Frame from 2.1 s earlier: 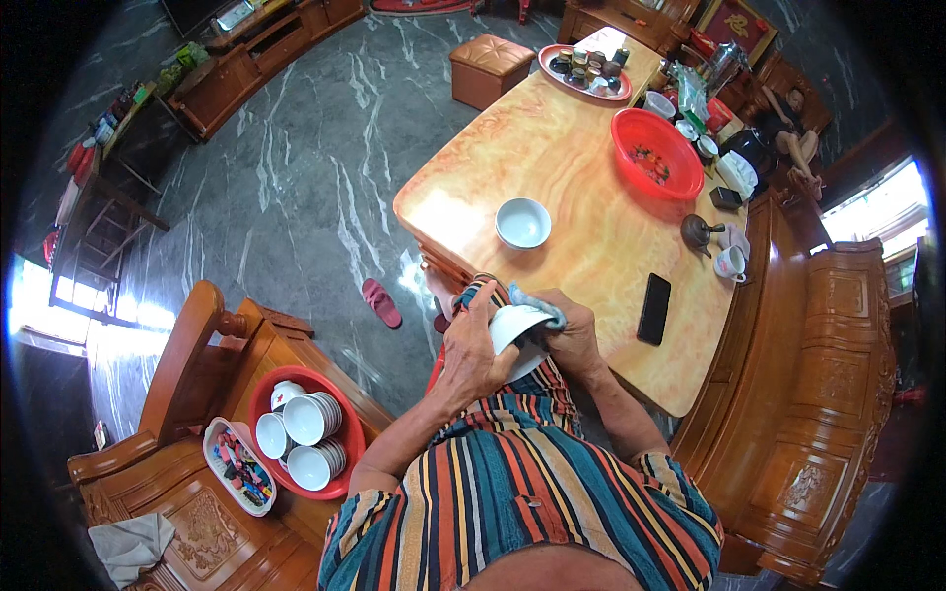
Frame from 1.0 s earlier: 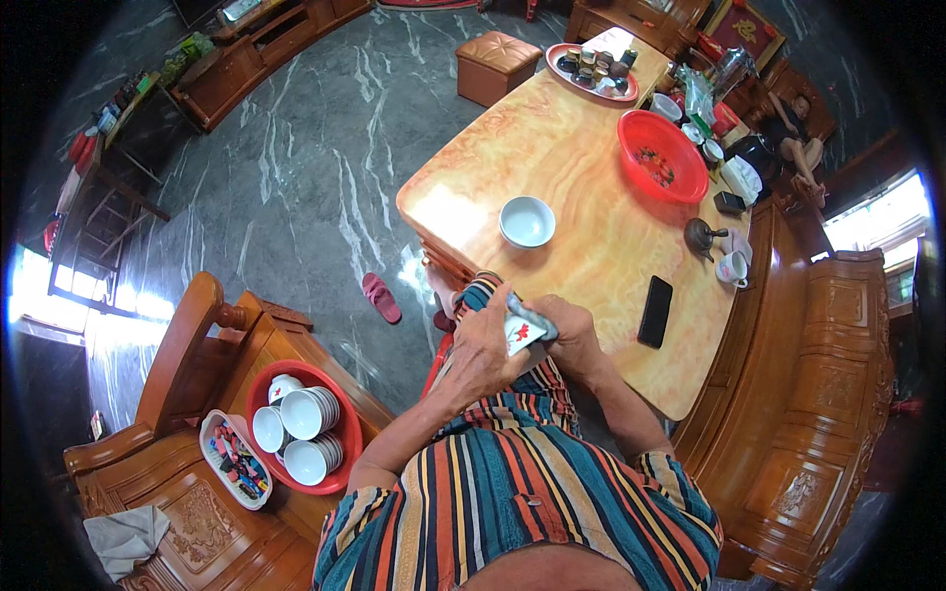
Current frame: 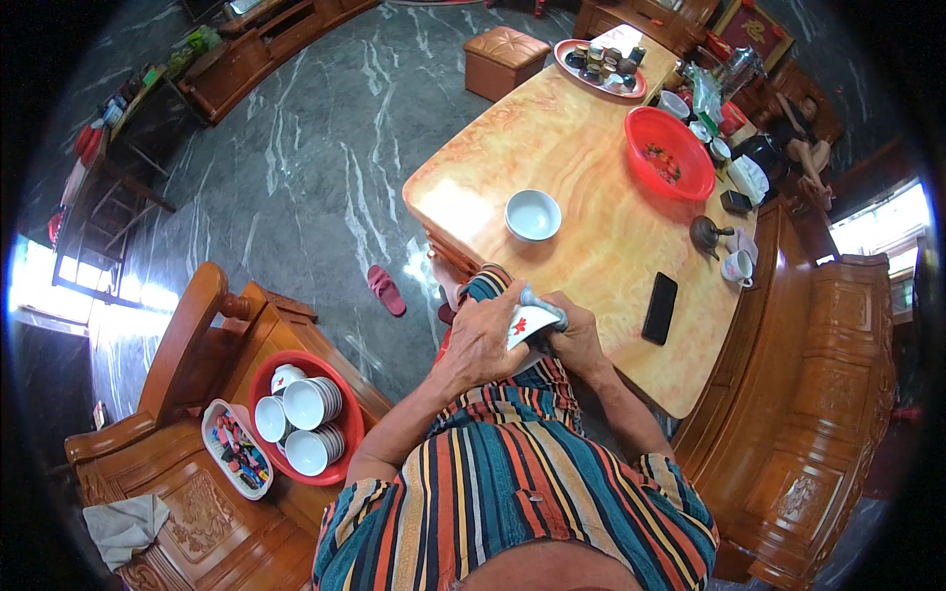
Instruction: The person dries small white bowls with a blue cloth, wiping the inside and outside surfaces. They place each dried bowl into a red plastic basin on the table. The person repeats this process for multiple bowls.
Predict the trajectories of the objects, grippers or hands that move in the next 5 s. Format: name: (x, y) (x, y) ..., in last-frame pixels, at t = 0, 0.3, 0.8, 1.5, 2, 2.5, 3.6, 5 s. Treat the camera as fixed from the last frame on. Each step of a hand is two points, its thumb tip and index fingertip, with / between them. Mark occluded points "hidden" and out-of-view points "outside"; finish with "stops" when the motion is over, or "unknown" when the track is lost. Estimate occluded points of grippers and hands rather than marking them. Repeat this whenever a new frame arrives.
white bowl with red flower pattern: (528, 328) (524, 334) (532, 307) (527, 325) (535, 306) (532, 333) (526, 314) (552, 289)
blue cloth: (544, 307) (540, 310) (532, 357) (543, 305) (535, 359) (539, 321) (562, 310) (591, 266)
left hand: (518, 344)/(518, 281) (517, 341)/(514, 279) (519, 323)/(507, 271) (517, 341)/(508, 275) (517, 325)/(511, 269) (536, 345)/(524, 278) (512, 329)/(493, 267) (511, 295)/(539, 284)
right hand: (537, 326)/(537, 304) (534, 328)/(532, 306) (530, 309)/(522, 297) (535, 321)/(536, 297) (535, 309)/(530, 296) (544, 327)/(538, 302) (543, 316)/(546, 301) (571, 284)/(585, 265)

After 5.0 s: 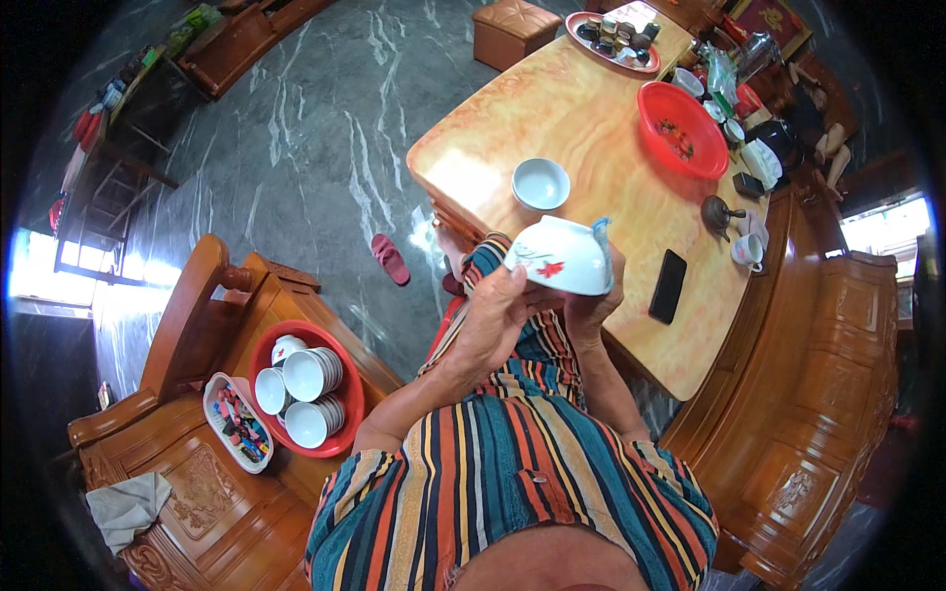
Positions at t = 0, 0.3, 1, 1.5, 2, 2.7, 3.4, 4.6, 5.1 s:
white bowl with red flower pattern: (560, 259) (533, 262) (515, 248) (543, 296) (529, 293) (530, 289) (518, 288) (531, 288) (526, 279)
blue cloth: (602, 236) (581, 260) (519, 285) (568, 247) (565, 248) (564, 256) (532, 290) (568, 257) (545, 276)
left hand: (517, 263)/(546, 253) (503, 258)/(521, 243) (516, 266)/(520, 276) (512, 297)/(519, 314) (510, 270)/(519, 296) (526, 313)/(512, 326) (528, 293)/(519, 309) (537, 302)/(535, 296) (530, 302)/(526, 293)
right hand: (581, 254)/(595, 236) (542, 275)/(574, 250) (502, 306)/(525, 238) (602, 236)/(541, 227) (572, 252)/(553, 210) (584, 242)/(519, 231) (526, 289)/(530, 258) (559, 249)/(568, 227) (563, 260)/(554, 224)

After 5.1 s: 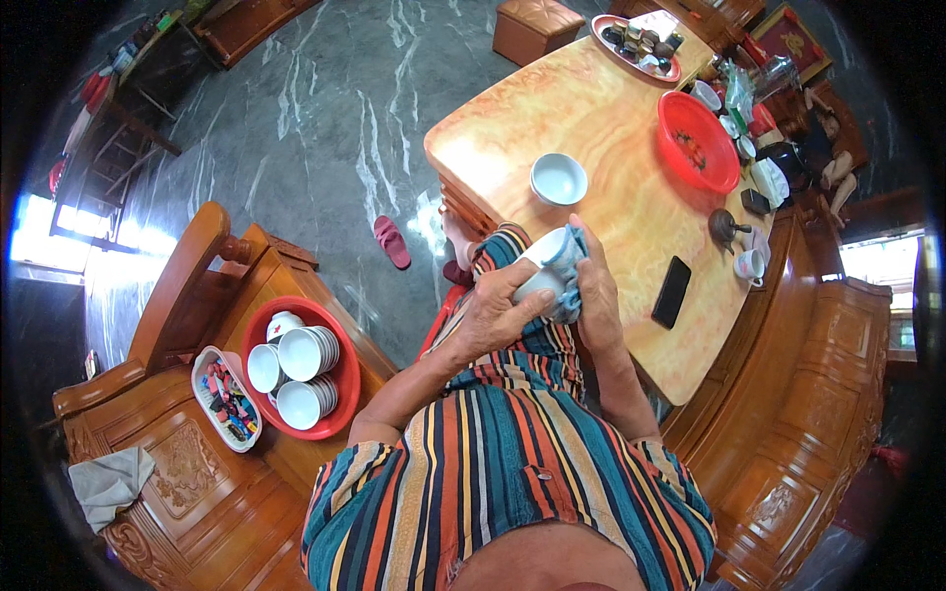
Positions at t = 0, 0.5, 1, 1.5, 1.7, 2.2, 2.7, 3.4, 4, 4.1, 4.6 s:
white bowl with red flower pattern: (548, 272) (548, 267) (568, 290) (552, 305) (552, 320) (562, 278) (564, 295) (553, 291) (558, 276) (555, 282) (552, 308)
blue cloth: (566, 270) (559, 291) (601, 263) (566, 306) (593, 294) (605, 278) (593, 270) (585, 277) (601, 279) (599, 272) (583, 285)
left hand: (552, 295)/(546, 286) (550, 304)/(555, 284) (568, 314)/(560, 303) (561, 318)/(555, 312) (554, 316)/(552, 314) (542, 269)/(556, 254) (569, 317)/(557, 303) (565, 318)/(556, 304) (552, 276)/(550, 261) (552, 298)/(547, 247) (568, 330)/(568, 300)
right hand: (587, 257)/(578, 220) (550, 293)/(590, 232) (601, 248)/(556, 233) (560, 303)/(569, 256) (589, 278)/(582, 256) (621, 298)/(576, 249) (598, 251)/(577, 231) (567, 278)/(569, 239) (617, 254)/(571, 240) (610, 251)/(574, 243) (554, 287)/(568, 261)

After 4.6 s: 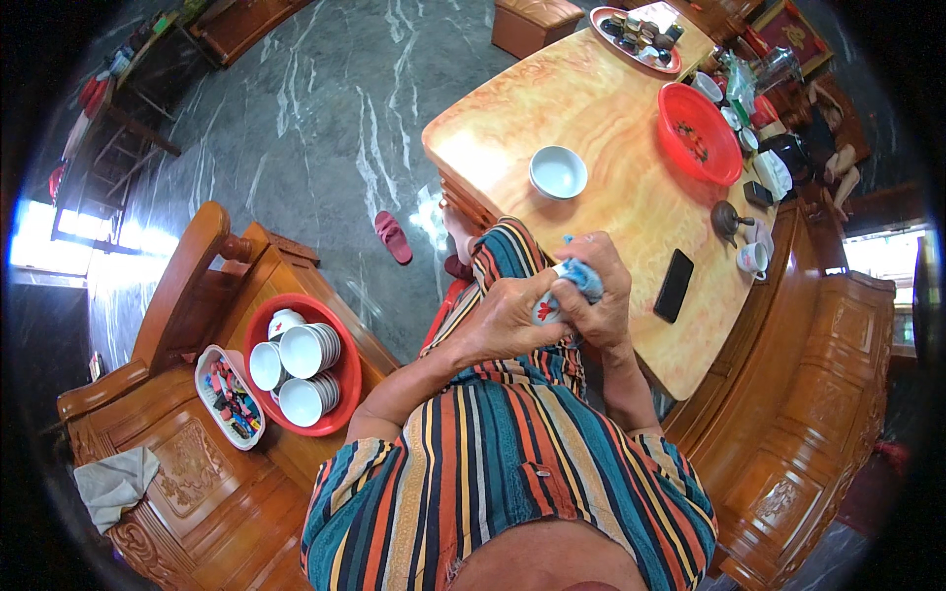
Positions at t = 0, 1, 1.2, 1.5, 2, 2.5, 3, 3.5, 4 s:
white bowl with red flower pattern: (550, 303) (570, 291) (568, 303) (550, 316) (565, 293) (566, 301) (561, 313) (564, 294) (553, 305)
blue cloth: (581, 279) (611, 246) (620, 260) (582, 292) (603, 250) (615, 259) (595, 264) (597, 248) (589, 277)
right hand: (552, 282)/(566, 255) (615, 241)/(583, 236) (609, 255)/(590, 252) (557, 283)/(566, 272) (605, 243)/(574, 243) (610, 248)/(589, 256) (580, 250)/(571, 260) (601, 240)/(579, 249) (564, 270)/(568, 270)

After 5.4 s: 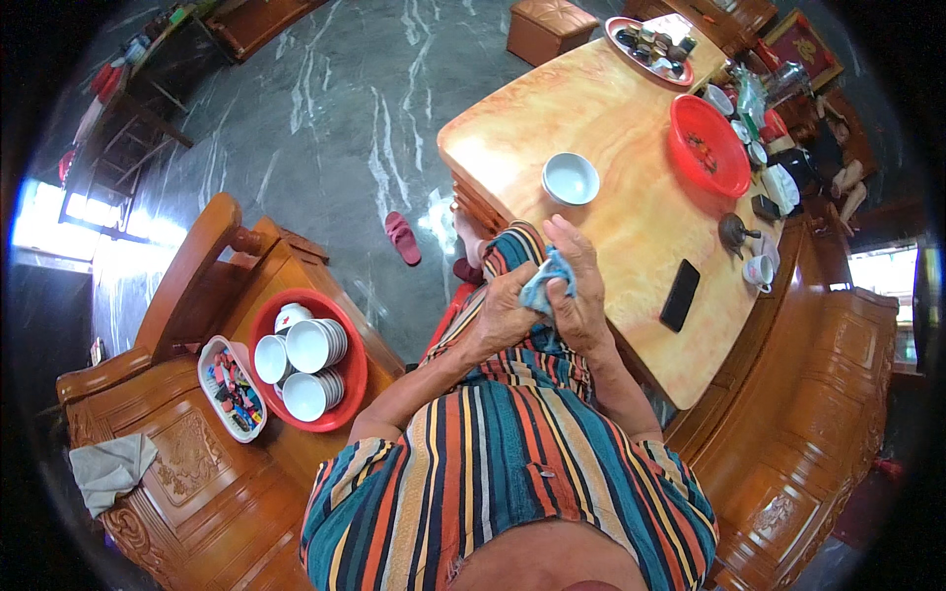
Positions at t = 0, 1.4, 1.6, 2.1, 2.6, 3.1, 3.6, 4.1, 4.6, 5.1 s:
white bowl with red flower pattern: hidden (530, 313) (541, 318) (555, 287) (557, 311) (534, 301) (549, 318) (537, 319) (519, 317) (523, 302)
blue cloth: (548, 284) (542, 285) (578, 270) (596, 326) (607, 258) (542, 296) (570, 267) (568, 285) (530, 298) (568, 263)
left hand: (553, 301)/(545, 290) (552, 323)/(545, 301) (547, 332)/(534, 317) (549, 311)/(549, 281) (562, 334)/(545, 315) (551, 332)/(544, 316) (554, 333)/(537, 320) (549, 332)/(532, 320) (538, 332)/(533, 313) (526, 307)/(511, 303)
right hand: (548, 277)/(553, 229) (535, 277)/(538, 240) (573, 257)/(553, 251) (599, 256)/(570, 248) (601, 253)/(575, 254) (529, 297)/(532, 258) (583, 244)/(557, 246) (580, 268)/(554, 273) (535, 270)/(536, 287) (564, 233)/(546, 253)

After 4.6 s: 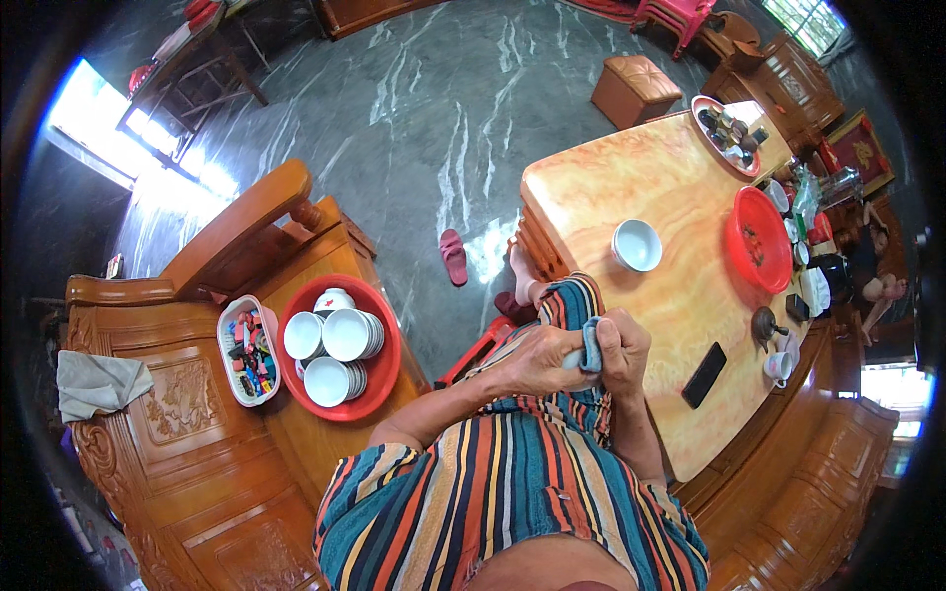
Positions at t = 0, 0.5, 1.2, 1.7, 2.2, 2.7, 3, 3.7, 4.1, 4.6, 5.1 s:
white bowl with red flower pattern: (575, 361) (588, 349) (606, 337) (584, 317) (592, 359) (612, 336) (607, 342) (593, 363) (604, 357) (612, 360) (568, 338)
blue cloth: (591, 346) (626, 323) (592, 304) (618, 318) (625, 327) (588, 389) (636, 319) (618, 326) (628, 324) (601, 321) (590, 331)
left hand: (589, 378)/(588, 360) (592, 353)/(575, 347) (609, 360)/(597, 338) (595, 356)/(585, 341) (595, 368)/(584, 355) (608, 345)/(598, 335) (606, 341)/(589, 344) (598, 366)/(585, 359) (595, 360)/(584, 354) (606, 380)/(603, 368) (586, 370)/(583, 354)
right hand: (603, 322)/(598, 337) (629, 295)/(609, 309) (623, 310)/(597, 301) (619, 322)/(625, 292) (633, 322)/(611, 318) (637, 328)/(606, 308) (645, 319)/(625, 312) (629, 313)/(613, 321) (635, 316)/(611, 321) (628, 321)/(609, 314) (598, 331)/(599, 305)

